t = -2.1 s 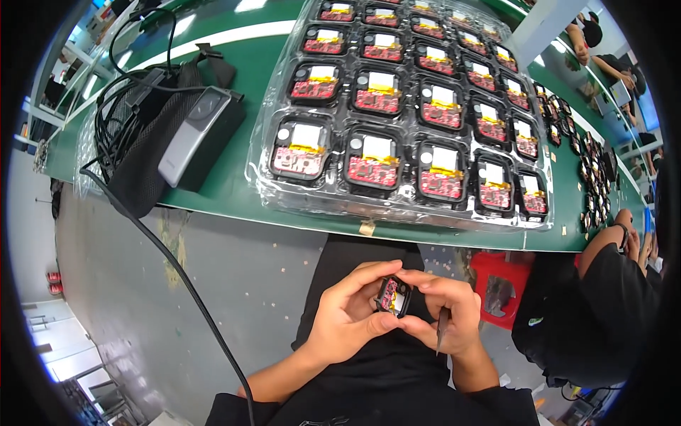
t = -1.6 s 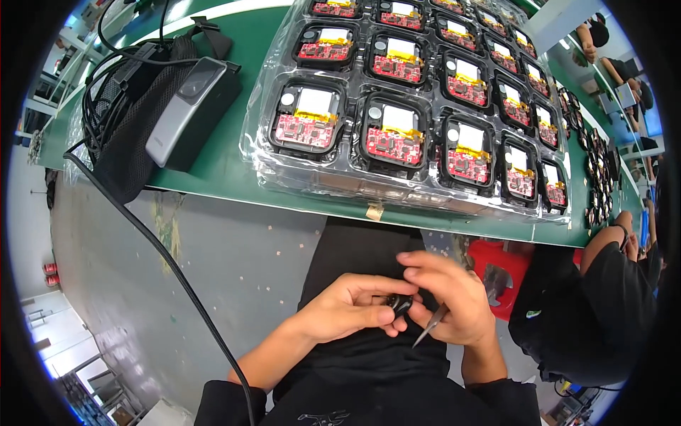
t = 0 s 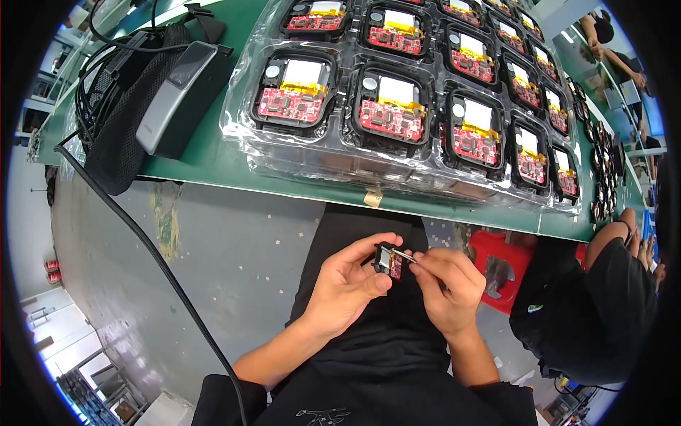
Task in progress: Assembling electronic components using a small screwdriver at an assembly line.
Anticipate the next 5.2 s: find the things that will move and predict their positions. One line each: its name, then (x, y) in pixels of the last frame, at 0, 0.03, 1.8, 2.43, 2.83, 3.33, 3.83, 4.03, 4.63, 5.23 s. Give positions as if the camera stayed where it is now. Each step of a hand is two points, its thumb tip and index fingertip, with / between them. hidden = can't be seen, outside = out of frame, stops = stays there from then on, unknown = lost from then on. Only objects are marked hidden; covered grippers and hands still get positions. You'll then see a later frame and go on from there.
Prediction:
black smartwatch case with red circuit board: (389, 262) (390, 262) (324, 262) outside outside outside stops
black smartwatch case with red circuit board: hidden hidden hidden (551, 159) (557, 166) (493, 300) (402, 282) (390, 267) (392, 267) (394, 271)
small thin metal hand tool: (405, 257) (406, 256) (552, 156) (554, 214) (547, 268) (520, 351) (450, 319) (439, 302) (411, 257) (413, 262)
left hand: (385, 279)/(389, 234) (386, 278)/(390, 234) (329, 289)/(350, 193) outside outside (454, 365)/(478, 268) (392, 303)/(404, 244) (380, 291)/(385, 234) (387, 288)/(388, 236) (395, 290)/(393, 240)
right hand: (412, 265)/(419, 256) (411, 264)/(419, 255) (544, 151)/(560, 134) (537, 156)/(552, 164) (545, 162)/(560, 161) (465, 323)/(527, 301) (395, 320)/(442, 293) (401, 287)/(437, 256) (418, 264)/(425, 255) (419, 268)/(427, 261)

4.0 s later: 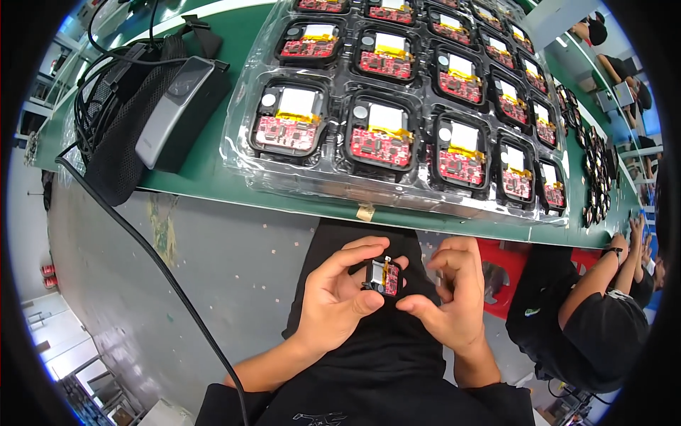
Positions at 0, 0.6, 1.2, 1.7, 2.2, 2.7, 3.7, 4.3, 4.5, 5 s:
black smartwatch case with red circuit board: (383, 277) (386, 277) (388, 280) (388, 279) (429, 309) outside outside stops
black smartwatch case with red circuit board: hidden hidden hidden hidden hidden hidden (519, 290) (400, 291) (390, 273) (383, 270)
small thin metal hand tool: (432, 310) (404, 267) (406, 271) (398, 271) (533, 188) (529, 166) (532, 282) (422, 289) (431, 268) (403, 265)
left hand: (374, 300)/(379, 245) (381, 297)/(381, 247) (389, 299)/(386, 250) (391, 296)/(386, 249) (408, 365)/(400, 199) outside (464, 336)/(486, 319) (392, 300)/(403, 279) (384, 297)/(410, 253) (386, 295)/(392, 246)
right hand: (395, 295)/(429, 266) (411, 273)/(417, 264) (412, 276)/(420, 270) (409, 280)/(413, 272) (521, 183)/(541, 160) (506, 177)/(526, 155) (550, 285)/(547, 264) (404, 299)/(400, 275) (411, 278)/(419, 242) (413, 276)/(419, 267)

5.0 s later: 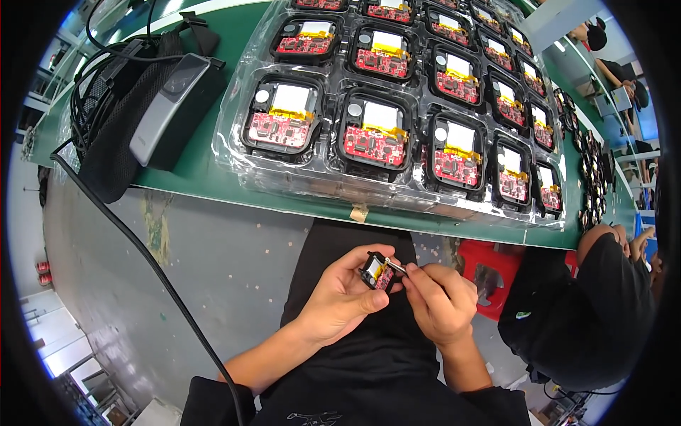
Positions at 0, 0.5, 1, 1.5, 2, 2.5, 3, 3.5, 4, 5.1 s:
black smartwatch case with red circuit board: (377, 272) (386, 274) (386, 272) (375, 285) (589, 6) (506, 7) (510, 18) stops
small thin metal hand tool: (397, 267) (403, 269) (401, 268) (406, 296) (470, 245) (521, 193) hidden hidden hidden hidden
left hand: (380, 297)/(386, 248) (399, 300)/(395, 250) (400, 298)/(393, 247) (391, 312)/(383, 249) unknown
right hand: (407, 278)/(413, 269) (408, 278)/(413, 269) (406, 276)/(411, 268) (416, 292)/(419, 283) (518, 176)/(523, 166) (510, 179)/(522, 165) (509, 188)/(522, 169) (524, 183)/(527, 172) (521, 183)/(538, 163) (512, 182)/(520, 168)

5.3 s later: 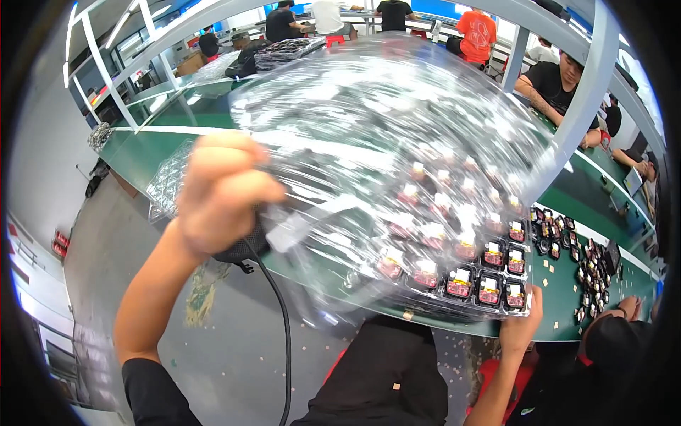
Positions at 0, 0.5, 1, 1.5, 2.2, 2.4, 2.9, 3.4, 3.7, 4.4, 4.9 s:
empty clear plastic tray: (388, 170) (450, 269) (449, 218) stops
left hand: (266, 181)/(270, 184) (388, 199)/(396, 197) (368, 209)/(382, 204) (372, 205)/(387, 205) (325, 223)/(321, 197) (324, 225)/(323, 198) (369, 183)/(375, 163) (381, 305)/(414, 269) (340, 270)/(343, 217) (419, 382)/(426, 377) (449, 372)/(458, 362)
right hand: (510, 299)/(517, 289) (537, 295)/(525, 284) (508, 302)/(517, 291) (512, 298)/(522, 289) (510, 303)/(529, 280) (510, 303)/(530, 280) (510, 303)/(520, 285) (508, 303)/(519, 288) (535, 289)/(540, 281) (541, 308)/(546, 284) (508, 359)/(499, 358)

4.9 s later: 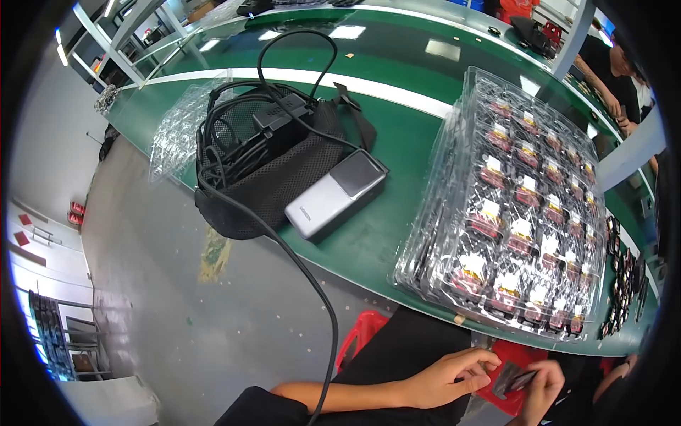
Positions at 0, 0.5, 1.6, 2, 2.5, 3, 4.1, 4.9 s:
black smartwatch case with red circuit board: (509, 380) (469, 388) (490, 373) (489, 375) (490, 375) (491, 375) (494, 374) hidden
small thin metal hand tool: (522, 379) hidden (495, 372) (493, 372) (493, 374) (494, 374) (494, 373) (560, 330)
left hand: (486, 381)/(496, 369) (458, 384)/(483, 360) (484, 391)/(494, 352) (485, 391)/(492, 354) unknown
right hand: (539, 370)/(530, 365) (499, 370)/(504, 350) (493, 381)/(508, 373) (492, 381)/(504, 375) (492, 381)/(502, 375) (492, 381)/(504, 375) (494, 382)/(504, 375) (544, 348)/(559, 334)

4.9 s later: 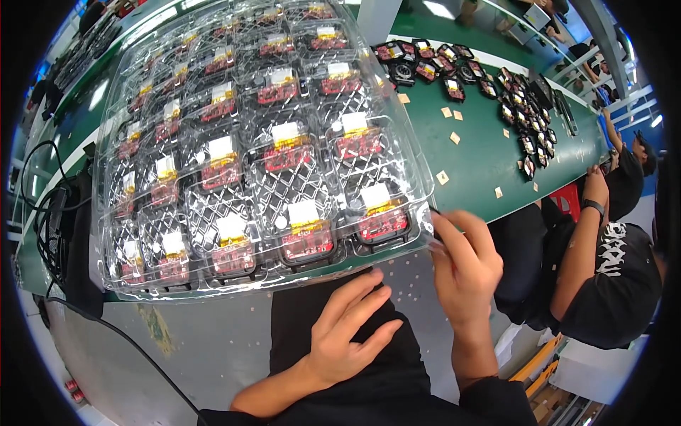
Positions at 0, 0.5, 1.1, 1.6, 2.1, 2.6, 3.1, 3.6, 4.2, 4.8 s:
black smartwatch case with red circuit board: hidden hidden (382, 308) (368, 322) (354, 304) (357, 306) (362, 303) (367, 303) (403, 302) (453, 175)
small thin metal hand tool: (435, 212) hidden hidden (401, 302) (380, 298) (383, 299) (385, 295) (387, 300) hidden hidden
bunch of black smartwatch cases: (534, 154) (534, 154) (534, 154) (534, 154) (534, 154) (534, 154) (534, 154) (534, 154) (534, 154) (535, 133)
left hand: (398, 323)/(384, 290) (385, 322)/(380, 300) (385, 344)/(378, 283) (347, 320)/(382, 299) (356, 328)/(356, 276) (366, 335)/(358, 280) (369, 329)/(357, 277) (374, 328)/(360, 280) (400, 323)/(391, 286) (380, 322)/(374, 296)
right hand: (429, 244)/(435, 219) (393, 157)/(405, 142) (395, 311)/(404, 291) (381, 315)/(383, 291) (391, 306)/(393, 296) (391, 306)/(394, 296) (393, 301)/(395, 296) (395, 305)/(398, 297) (411, 308)/(418, 274) (533, 135)/(538, 122)

